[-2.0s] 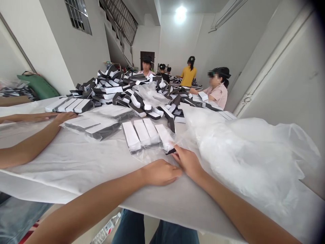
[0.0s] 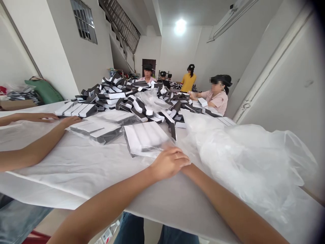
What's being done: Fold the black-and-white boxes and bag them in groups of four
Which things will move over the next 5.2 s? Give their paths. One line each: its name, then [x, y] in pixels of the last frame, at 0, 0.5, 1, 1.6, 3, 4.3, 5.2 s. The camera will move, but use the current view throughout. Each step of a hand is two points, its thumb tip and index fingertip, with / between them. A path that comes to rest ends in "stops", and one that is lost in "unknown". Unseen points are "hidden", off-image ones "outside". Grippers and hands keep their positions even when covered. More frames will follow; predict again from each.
clear plastic bag of black-and-white boxes: [146, 138] [147, 138] [147, 141] [153, 137] [151, 141] stops
left hand: [186, 164]/[190, 166] [172, 151]/[174, 147] [147, 170]/[151, 164] [141, 168]/[140, 159] [109, 175]/[119, 163] [116, 172]/[125, 163] [110, 173]/[121, 173]
right hand: [168, 157]/[168, 152] [164, 159]/[157, 156] [159, 158]/[149, 159] [158, 163]/[154, 157] [164, 161]/[161, 172] [166, 170]/[152, 166] [181, 171]/[179, 178]

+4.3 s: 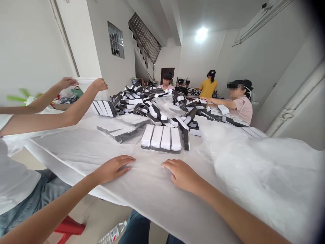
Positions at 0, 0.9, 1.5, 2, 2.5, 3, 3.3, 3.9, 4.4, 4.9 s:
left hand: [128, 168]/[136, 161] [123, 168]/[133, 169] [113, 176]/[132, 165] [129, 160]/[132, 163] [129, 162]/[136, 157] [128, 170]/[139, 163] [135, 164]/[141, 162] [135, 156]/[134, 161] [132, 161]/[138, 161] [134, 161]/[138, 159]
right hand: [175, 174]/[161, 168] [191, 179]/[187, 185] [185, 190]/[178, 178] [184, 166]/[181, 164] [185, 168]/[181, 165] [189, 172]/[183, 171] [184, 176]/[173, 169] [185, 161]/[186, 169] [189, 166]/[183, 168] [187, 164]/[185, 167]

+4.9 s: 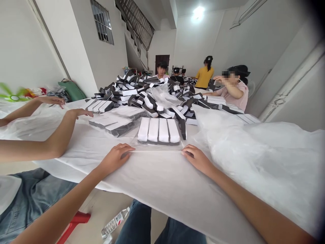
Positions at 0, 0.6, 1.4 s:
left hand: [130, 153]/[134, 151] [131, 149]/[126, 152] [140, 158]/[144, 152]
right hand: [184, 152]/[182, 155] [186, 152]/[183, 152] [176, 155]/[172, 156]

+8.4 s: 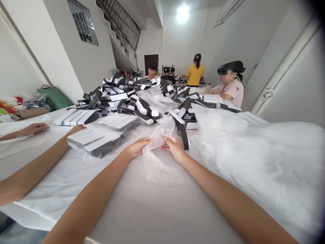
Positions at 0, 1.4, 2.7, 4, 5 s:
empty clear plastic bag: [159, 146] [202, 125] [161, 141] [160, 142] [167, 141]
left hand: [152, 140]/[156, 140] [143, 134]/[142, 133] [156, 145]/[151, 146] [147, 134]/[144, 137] [154, 142]/[150, 139]
right hand: [162, 136]/[162, 137] [280, 93]/[278, 75] [159, 146]/[157, 147] [167, 142]/[167, 140] [175, 129]/[176, 131]

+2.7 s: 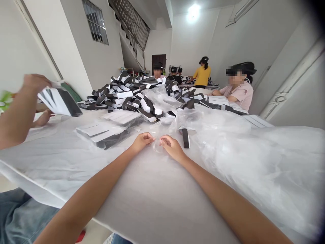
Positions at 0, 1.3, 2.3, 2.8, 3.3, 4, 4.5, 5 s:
empty clear plastic bag: [161, 136] [161, 136] [167, 135] [166, 136] [162, 137] [163, 138] [158, 132] [148, 129]
black-and-white box half: [185, 138] [185, 138] [185, 138] [185, 138] [185, 138] [185, 138] [185, 138] [185, 130]
left hand: [157, 140]/[152, 141] [149, 129]/[146, 132] [156, 137]/[152, 135] [152, 133]/[145, 136] [145, 131]/[143, 133] [158, 144]/[160, 138] [138, 135]/[139, 129] [131, 126]/[130, 120]
right hand: [160, 142]/[158, 142] [168, 138]/[168, 136] [177, 127]/[177, 128] [180, 131]/[178, 129] [169, 136]/[173, 132] [170, 137]/[161, 127] [177, 127]/[176, 118] [189, 133]/[186, 126]

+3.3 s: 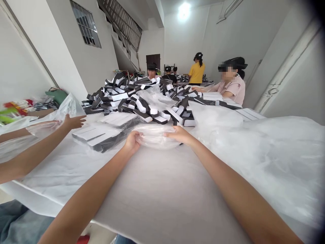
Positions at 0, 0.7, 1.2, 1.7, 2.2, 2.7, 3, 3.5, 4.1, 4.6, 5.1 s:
empty clear plastic bag: [156, 136] [157, 137] [152, 132] [143, 130] [124, 135] stops
black-and-white box half: [176, 134] [176, 134] [176, 134] [178, 128] [163, 143] [137, 125] [135, 124] [139, 129] [145, 134] [142, 133] [142, 131]
black-and-white box half: hidden hidden hidden hidden hidden [164, 119] [163, 120] [166, 111] [154, 110] [152, 115] [148, 121]
left hand: [141, 131]/[139, 134] [153, 144]/[155, 138] [135, 136]/[135, 130] [127, 128]/[126, 121] [158, 136]/[167, 144] [141, 129]/[153, 130] [143, 130]/[154, 130] [151, 136]/[157, 133] [152, 141]/[158, 137] [149, 140]/[152, 140] [152, 138]/[152, 140]
right hand: [164, 134]/[168, 131] [165, 136]/[156, 127] [172, 125]/[170, 117] [184, 130]/[181, 124] [177, 134]/[172, 133] [162, 127]/[165, 117] [164, 122]/[164, 119] [173, 95]/[174, 97] [159, 95]/[158, 93] [165, 105]/[157, 108] unknown

